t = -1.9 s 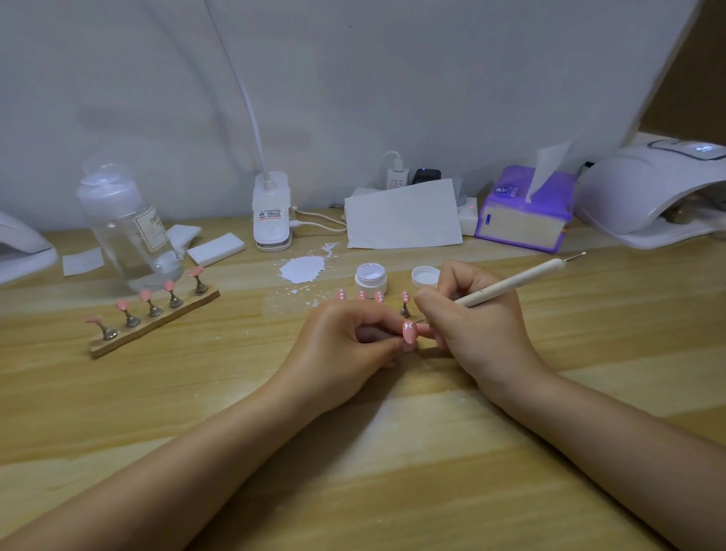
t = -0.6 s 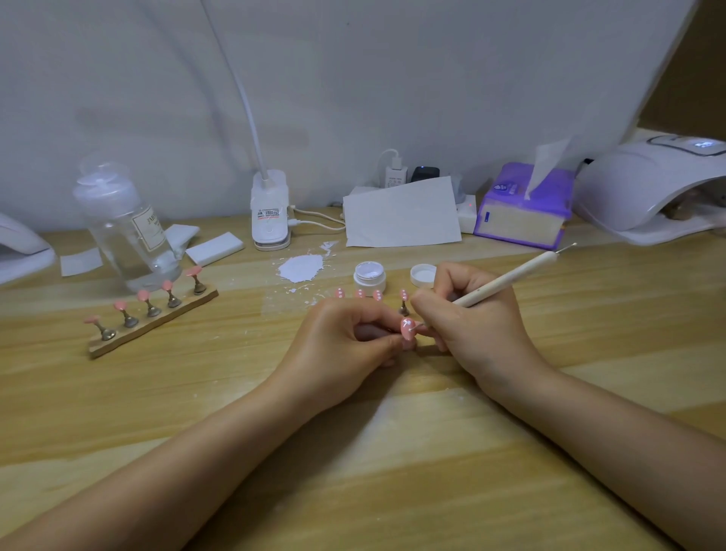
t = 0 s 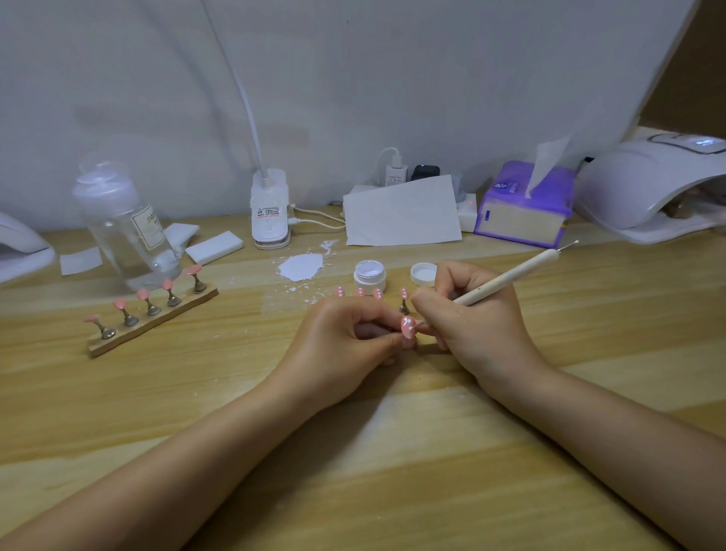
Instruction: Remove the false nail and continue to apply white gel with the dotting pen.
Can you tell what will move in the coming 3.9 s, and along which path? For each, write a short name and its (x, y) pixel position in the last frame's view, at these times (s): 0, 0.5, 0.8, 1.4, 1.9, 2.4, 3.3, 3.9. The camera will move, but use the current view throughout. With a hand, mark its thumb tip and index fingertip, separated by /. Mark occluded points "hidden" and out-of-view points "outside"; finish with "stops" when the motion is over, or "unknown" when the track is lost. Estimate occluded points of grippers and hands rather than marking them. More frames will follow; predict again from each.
right hand: (410, 297)/(446, 307) (409, 295)/(446, 306) (409, 295)/(446, 306) (407, 293)/(445, 306) (407, 293)/(445, 306) (409, 294)/(445, 306) (413, 279)/(451, 301) (406, 297)/(445, 312)

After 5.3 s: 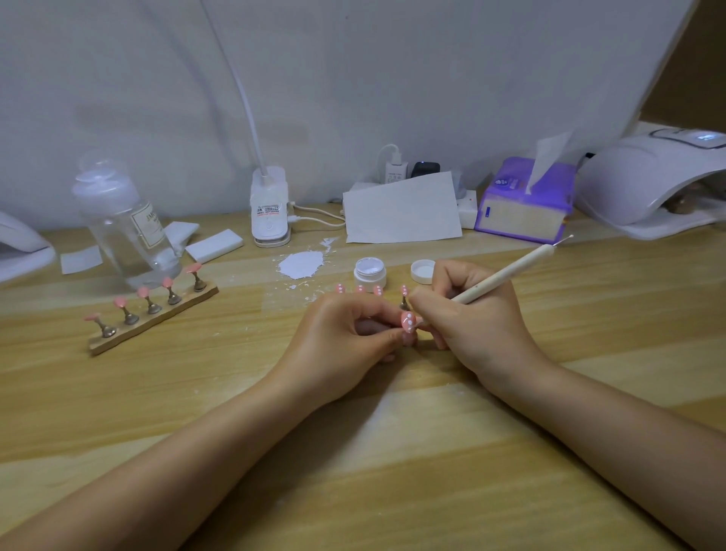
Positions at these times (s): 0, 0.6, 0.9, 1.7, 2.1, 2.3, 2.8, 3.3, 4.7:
white dotting pen: (496, 279) (512, 277) (506, 290) (499, 286) (498, 286) (499, 285) (551, 273) (476, 289) (442, 297)
wooden holder with dotted pink nails: (379, 311) (379, 311) (379, 311) (379, 311) (379, 311) (379, 311) (379, 311) (379, 311) (362, 295)
pink false nail on metal stand: (408, 323) (405, 316) (402, 310) (403, 313) (403, 314) (403, 314) (404, 307) (308, 264) (318, 277)
left hand: (413, 333)/(424, 330) (414, 326)/(421, 330) (414, 321)/(426, 317) (417, 324)/(429, 324) (419, 326)/(431, 327) (418, 327)/(430, 328) (417, 317)/(422, 321) (319, 277)/(318, 264) (332, 301)/(328, 252)
right hand: (403, 294)/(445, 310) (409, 255)/(443, 280) (400, 286)/(440, 297) (405, 295)/(443, 303) (401, 297)/(442, 305) (406, 297)/(444, 305) (445, 228)/(479, 258) (447, 273)/(441, 259) (449, 267)/(424, 249)

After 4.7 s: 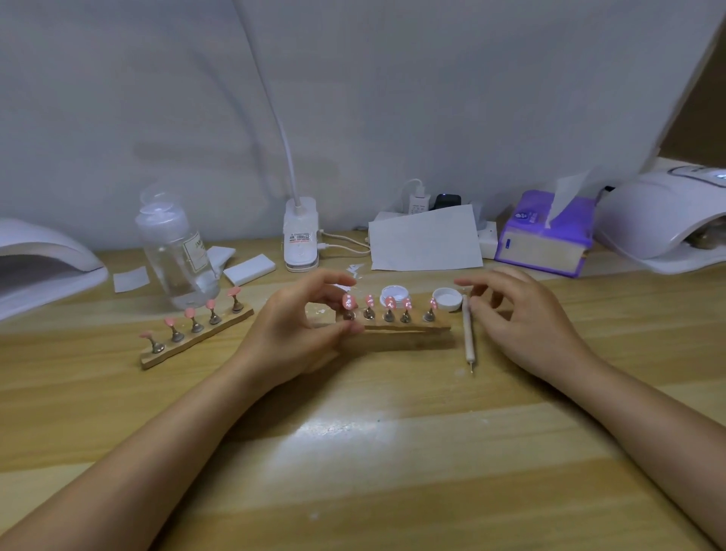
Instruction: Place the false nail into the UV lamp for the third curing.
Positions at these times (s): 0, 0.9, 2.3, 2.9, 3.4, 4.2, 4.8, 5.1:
wooden holder with dotted pink nails: (392, 324) (565, 208) outside outside outside outside outside outside
pink false nail on metal stand: (349, 304) (473, 236) hidden hidden hidden hidden hidden hidden
left hand: (361, 327)/(360, 283) (489, 260)/(475, 200) outside (692, 264)/outside (719, 268)/outside (717, 281)/(721, 236) (717, 277)/(718, 237) (720, 277)/(720, 258)
right hand: (471, 298)/(447, 280) (574, 236)/(544, 211) outside (716, 245)/(714, 257) outside (711, 239)/(714, 246) (701, 228)/(707, 233) (718, 248)/(719, 256)

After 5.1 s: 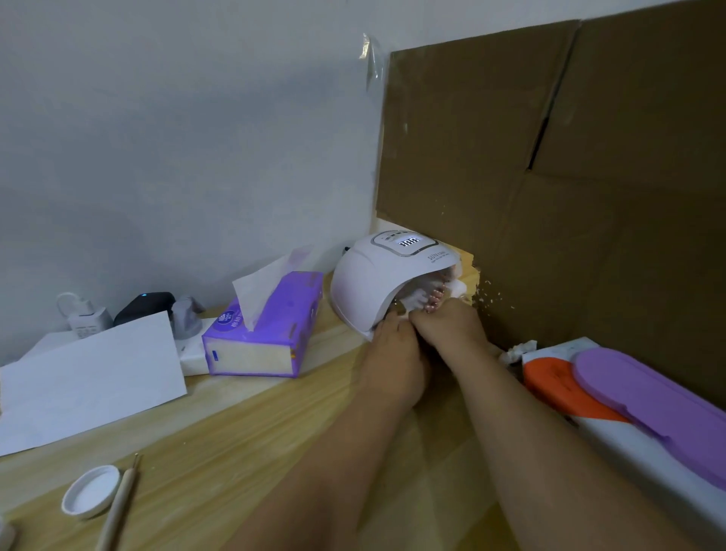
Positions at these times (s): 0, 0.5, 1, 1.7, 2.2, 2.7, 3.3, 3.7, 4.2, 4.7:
wooden holder with dotted pink nails: (433, 302) (443, 302) (453, 297) (453, 297) (453, 297) (453, 299) (445, 311) stops
left hand: (415, 342)/(416, 320) (398, 337)/(405, 296) (367, 322)/(387, 307) (365, 323)/(383, 306) (363, 326)/(383, 307) (361, 325)/(370, 301) (360, 322)/(363, 296) (354, 328)/(357, 308) (264, 343)/(293, 345) outside
right hand: (415, 309)/(422, 312) (428, 307)/(444, 311) (397, 301)/(404, 310) (419, 314)/(416, 309) (417, 319)/(416, 308) (427, 318)/(427, 310) (403, 250)/(394, 236) (405, 243)/(392, 230) (278, 165)/(277, 211) (7, 312)/(56, 392)

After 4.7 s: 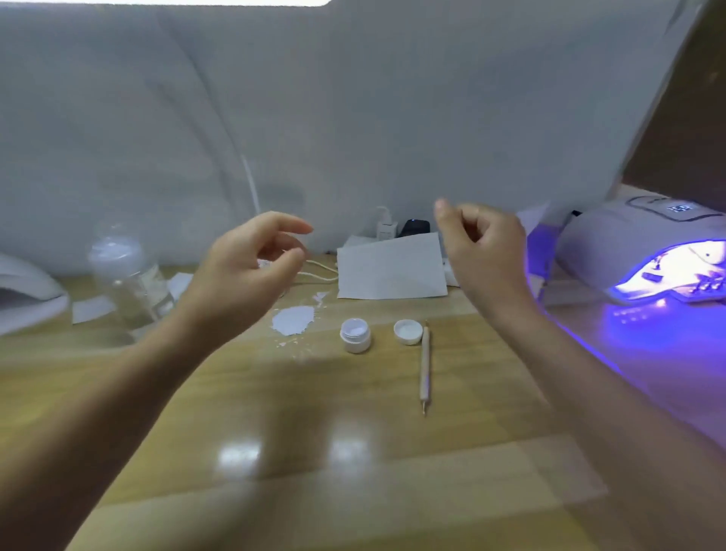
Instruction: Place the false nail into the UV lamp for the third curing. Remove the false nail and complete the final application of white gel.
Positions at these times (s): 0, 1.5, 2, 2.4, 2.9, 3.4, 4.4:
white dotting pen: (425, 367) (425, 367) (435, 367) (449, 265) (465, 272) (386, 274) (380, 284)
wooden holder with plain pink nails: hidden (343, 383) (378, 382) (367, 391) (378, 378) stops
pink false nail on metal stand: hidden hidden hidden (321, 375) (337, 362) stops
left hand: (301, 247)/(319, 230) (385, 374)/(396, 316) (414, 377)/(428, 320) (340, 397)/(334, 353) (356, 383)/(341, 373) (348, 369)/(344, 365) (345, 370)/(347, 366)
right hand: (437, 198)/(474, 246) (405, 347)/(445, 376) (422, 364)/(440, 380) (439, 268)/(436, 285) (392, 265)/(404, 275) (337, 288)/(362, 298) (345, 309)/(356, 312)

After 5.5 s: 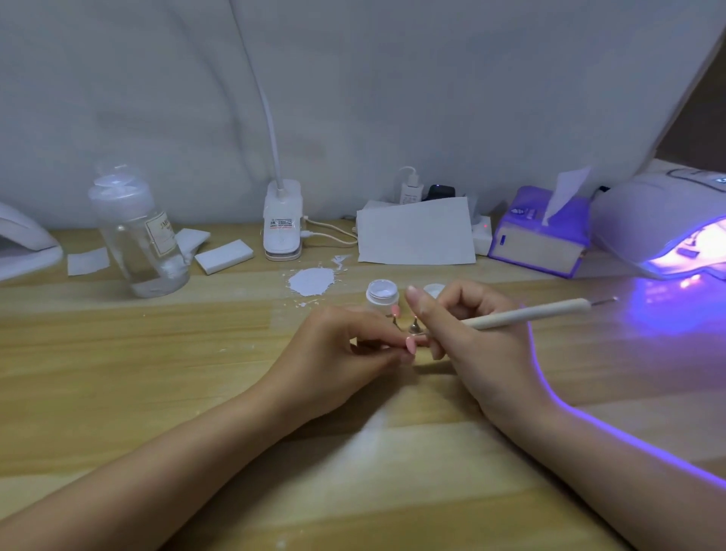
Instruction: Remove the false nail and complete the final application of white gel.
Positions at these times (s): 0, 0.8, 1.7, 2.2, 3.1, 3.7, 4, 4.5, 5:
white dotting pen: (516, 316) (504, 313) (501, 315) (501, 315) (511, 314) (502, 314) stops
left hand: (410, 355)/(421, 352) (407, 358)/(425, 351) (407, 358)/(424, 352) (409, 359)/(427, 350) (412, 356)/(430, 340) (408, 357)/(425, 348) (409, 355)/(424, 350) (410, 354)/(430, 346) (410, 354)/(431, 345)
right hand: (406, 286)/(438, 326) (403, 311)/(447, 345) (402, 310)/(441, 349) (404, 312)/(443, 350) (408, 312)/(444, 341) (403, 313)/(440, 351) stops

